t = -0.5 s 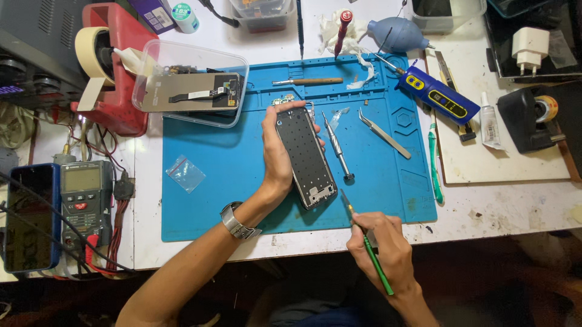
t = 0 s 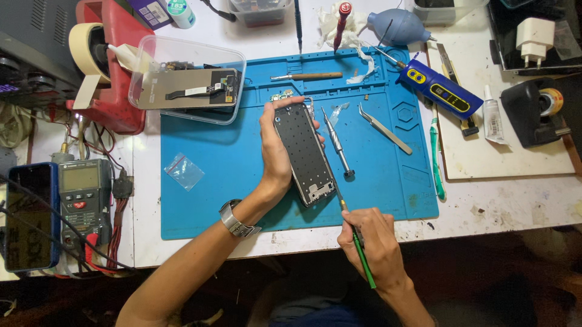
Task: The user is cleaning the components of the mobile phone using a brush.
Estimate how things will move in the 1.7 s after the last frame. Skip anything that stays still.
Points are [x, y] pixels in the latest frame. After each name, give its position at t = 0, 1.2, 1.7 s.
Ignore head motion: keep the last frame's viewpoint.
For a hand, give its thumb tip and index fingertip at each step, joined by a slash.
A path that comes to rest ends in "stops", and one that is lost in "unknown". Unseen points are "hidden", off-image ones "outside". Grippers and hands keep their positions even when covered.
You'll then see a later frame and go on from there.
green-handled scraper tool: [356, 239] [352, 231] [351, 223]
right hand: [347, 228]/[344, 221] [343, 221]/[342, 219] [343, 212]/[341, 214]

